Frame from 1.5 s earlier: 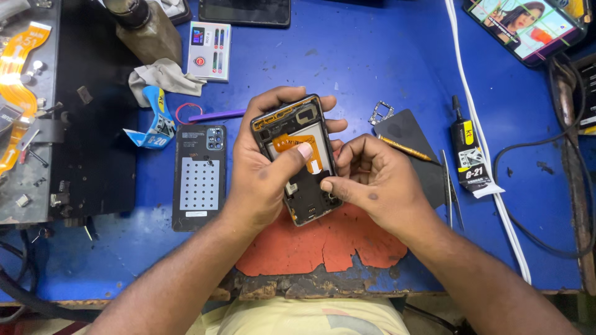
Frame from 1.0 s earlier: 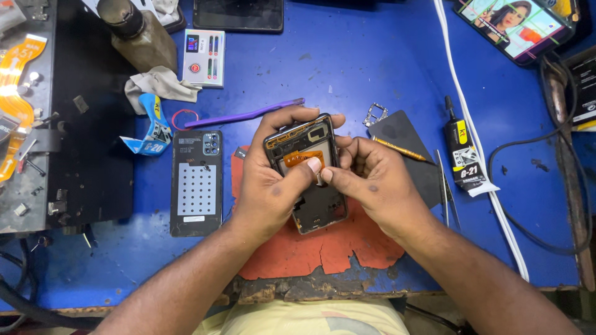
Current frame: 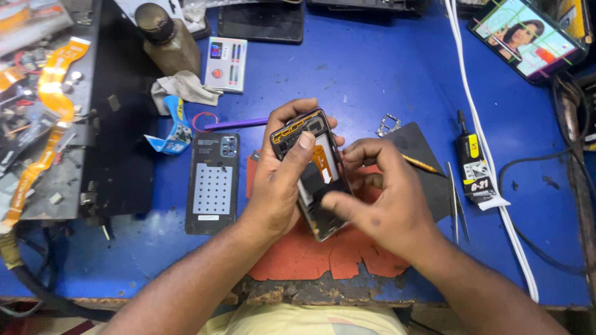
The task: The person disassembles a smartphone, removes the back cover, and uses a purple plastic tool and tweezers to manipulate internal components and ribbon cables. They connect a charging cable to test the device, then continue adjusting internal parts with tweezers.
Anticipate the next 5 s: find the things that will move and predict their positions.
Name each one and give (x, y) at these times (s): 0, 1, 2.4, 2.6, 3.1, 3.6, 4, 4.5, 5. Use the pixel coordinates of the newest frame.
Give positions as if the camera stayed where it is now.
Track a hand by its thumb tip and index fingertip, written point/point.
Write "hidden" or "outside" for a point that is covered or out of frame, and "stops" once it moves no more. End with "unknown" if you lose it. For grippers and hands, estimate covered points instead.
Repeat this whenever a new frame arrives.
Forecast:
smartphone body with orange ribbon cable: (312, 173) (322, 154) (353, 155) (348, 153) (336, 157) (280, 106) (282, 131) (288, 141) (321, 181)
black phone midframe: (313, 176) (325, 150) (359, 153) (352, 150) (369, 133) (395, 69) (390, 51) (382, 56) (384, 66)
left hand: (307, 135)/(309, 106) (352, 180)/(310, 96) (357, 171)/(338, 109) (355, 170)/(331, 104) (370, 192)/(340, 103) (268, 133)/(229, 23) (211, 84)/(267, 28) (259, 91)/(291, 40) (334, 156)/(339, 95)
right hand: (329, 201)/(350, 157) (380, 161)/(384, 119) (378, 168)/(407, 127) (370, 176)/(403, 131) (416, 152)/(406, 138) (472, 65)/(464, 48) (444, 75)/(443, 48) (431, 79)/(430, 55) (381, 143)/(373, 122)

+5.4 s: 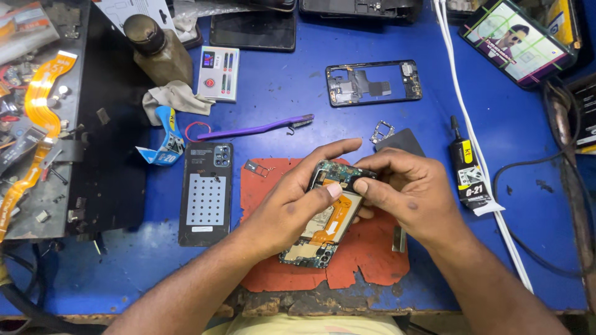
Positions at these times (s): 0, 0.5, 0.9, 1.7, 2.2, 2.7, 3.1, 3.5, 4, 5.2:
smartphone body with orange ribbon cable: (327, 214) (324, 218) (316, 261) (287, 261) (292, 241) (294, 240) (295, 242) stops
purple toothbrush: (256, 129) (256, 129) (256, 129) (312, 75) (397, 198) (415, 217) (392, 221) (384, 234) (385, 239) (404, 224)
left hand: (339, 189)/(357, 145) (336, 180)/(355, 155) (356, 239)/(355, 221) (310, 249)/(301, 222) (311, 254)/(311, 208) (308, 257)/(312, 209) (307, 256)/(314, 212) (309, 256)/(316, 215) (309, 256)/(316, 215) (312, 252)/(316, 214)
right hand: (362, 184)/(354, 172) (405, 155)/(403, 148) outside/(582, 139) (314, 87)/(311, 77) (391, 208)/(394, 193) (387, 231)/(395, 192) (382, 229)/(378, 213) (379, 239)/(375, 224) (378, 251)/(377, 234) (389, 233)/(387, 222)

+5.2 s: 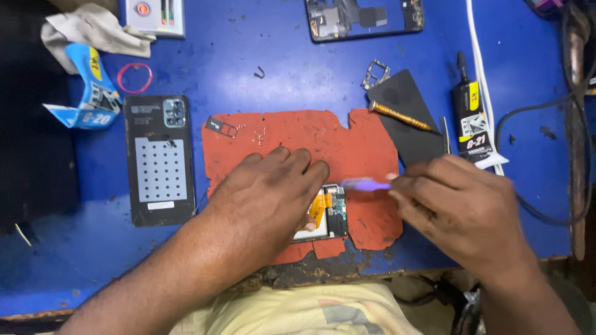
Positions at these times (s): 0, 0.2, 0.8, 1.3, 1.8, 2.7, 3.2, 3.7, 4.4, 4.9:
purple toothbrush: (410, 187) (424, 182) (412, 178) (360, 148) (359, 152) (371, 137) (368, 141) (369, 150) (422, 107) (403, 97)
gold screwdriver: (403, 117) (403, 117) (403, 117) (407, 95) (411, 75) (418, 55) (415, 59) stops
left hand: (308, 223)/(312, 183) (308, 225)/(311, 181) (305, 226)/(309, 183) (305, 227)/(308, 187) (302, 233)/(302, 190) (287, 223)/(300, 193) (298, 230)/(305, 189) (295, 225)/(303, 191) (296, 228)/(301, 190) (300, 253)/(296, 194)
right hand: (392, 198)/(392, 185) (389, 200)/(390, 190) (405, 184)/(401, 172) (376, 167)/(364, 166) (366, 177)/(359, 171) (370, 177)/(362, 168) (364, 183)/(362, 178) (368, 192)/(367, 185) (420, 124)/(399, 129) (395, 98)/(398, 78)

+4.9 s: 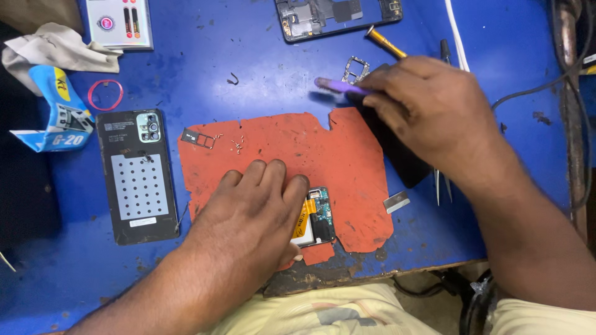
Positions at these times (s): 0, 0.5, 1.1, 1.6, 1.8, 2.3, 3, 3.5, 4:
smartphone body with orange ribbon cable: (289, 221) (289, 224) (296, 210) (297, 216) (296, 216) (296, 218) (296, 224) (295, 224) (301, 225)
purple toothbrush: (382, 99) (363, 121) stops
metal tweezers: (441, 177) (441, 177) (443, 192) (446, 204) (415, 201) (401, 211) (391, 198) (386, 203) (395, 217)
black and yellow glue tube: (445, 54) (445, 54) (439, 132) (432, 133) stops
left hand: (290, 256)/(283, 198) (293, 228)/(295, 191) (310, 211)/(309, 193) (312, 219)/(306, 198) (308, 218)/(307, 193) (311, 218)/(308, 195) (310, 224)/(308, 205) (311, 226)/(305, 207) (319, 210)/(315, 184)
right hand: (370, 100)/(370, 81) (483, 67)/(488, 62) (466, 183)/(471, 175) (406, 207)/(419, 200) (381, 204)/(396, 192) (375, 208)/(384, 200) (382, 205)/(389, 198) (378, 206)/(385, 202) (381, 197)/(395, 192)

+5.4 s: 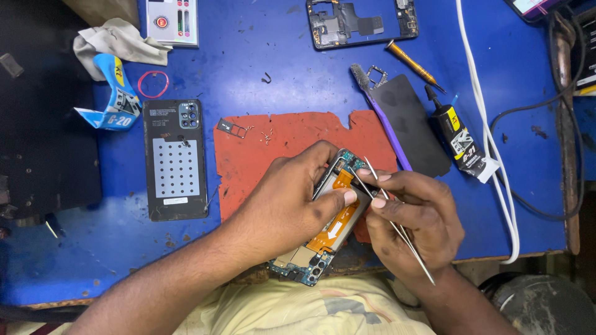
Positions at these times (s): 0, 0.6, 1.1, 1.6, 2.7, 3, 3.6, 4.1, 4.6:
smartphone body with orange ribbon cable: (324, 218) (327, 217) (328, 216) (332, 215) (314, 206) (313, 209) (313, 214) stops
metal tweezers: (396, 221) (383, 229) (384, 225) (365, 222) (450, 184) (436, 194) (433, 188) (431, 188) (430, 197)
left hand: (353, 195)/(341, 178) (348, 192)/(343, 173) (349, 194)/(343, 171) (348, 189)/(349, 168) (328, 199)/(345, 183) (327, 200)/(344, 183) (328, 207)/(344, 187) stops
right hand: (370, 195)/(382, 200) (361, 206)/(365, 204) (363, 203)/(365, 200) (348, 195)/(352, 201) (415, 190)/(430, 178) (397, 194)/(413, 190) (408, 195)/(420, 187) (403, 195)/(416, 187) (403, 199)/(416, 194)

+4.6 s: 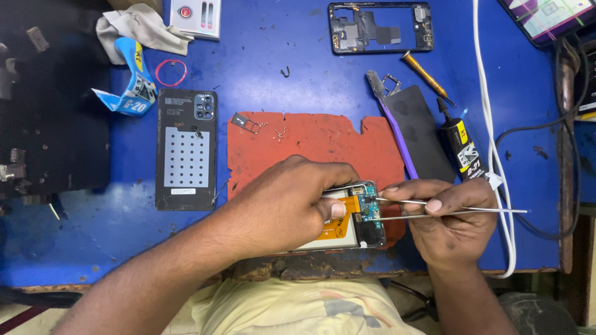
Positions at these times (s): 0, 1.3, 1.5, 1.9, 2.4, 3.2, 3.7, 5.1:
smartphone body with orange ribbon cable: (324, 219) (321, 218) (318, 219) (318, 223) (316, 214) (321, 196) stops
purple toothbrush: (394, 125) (394, 125) (394, 125) (394, 125) (394, 125) (394, 125) (425, 144) (387, 173)
metal tweezers: (447, 210) (443, 214) (439, 210) (438, 201) (460, 197) (406, 199) stops
left hand: (343, 212)/(355, 194) (339, 210)/(353, 194) (337, 213)/(349, 198) (337, 216)/(349, 201) (333, 208)/(345, 192) (336, 166)/(344, 147) (331, 166)/(352, 122) (331, 163)/(349, 126)
right hand: (416, 210)/(431, 205) (409, 211)/(417, 209) (408, 210)/(416, 207) (410, 206)/(420, 201) (435, 203)/(449, 200) (432, 185)/(430, 172) (437, 157)/(433, 134) (394, 188)/(400, 181)

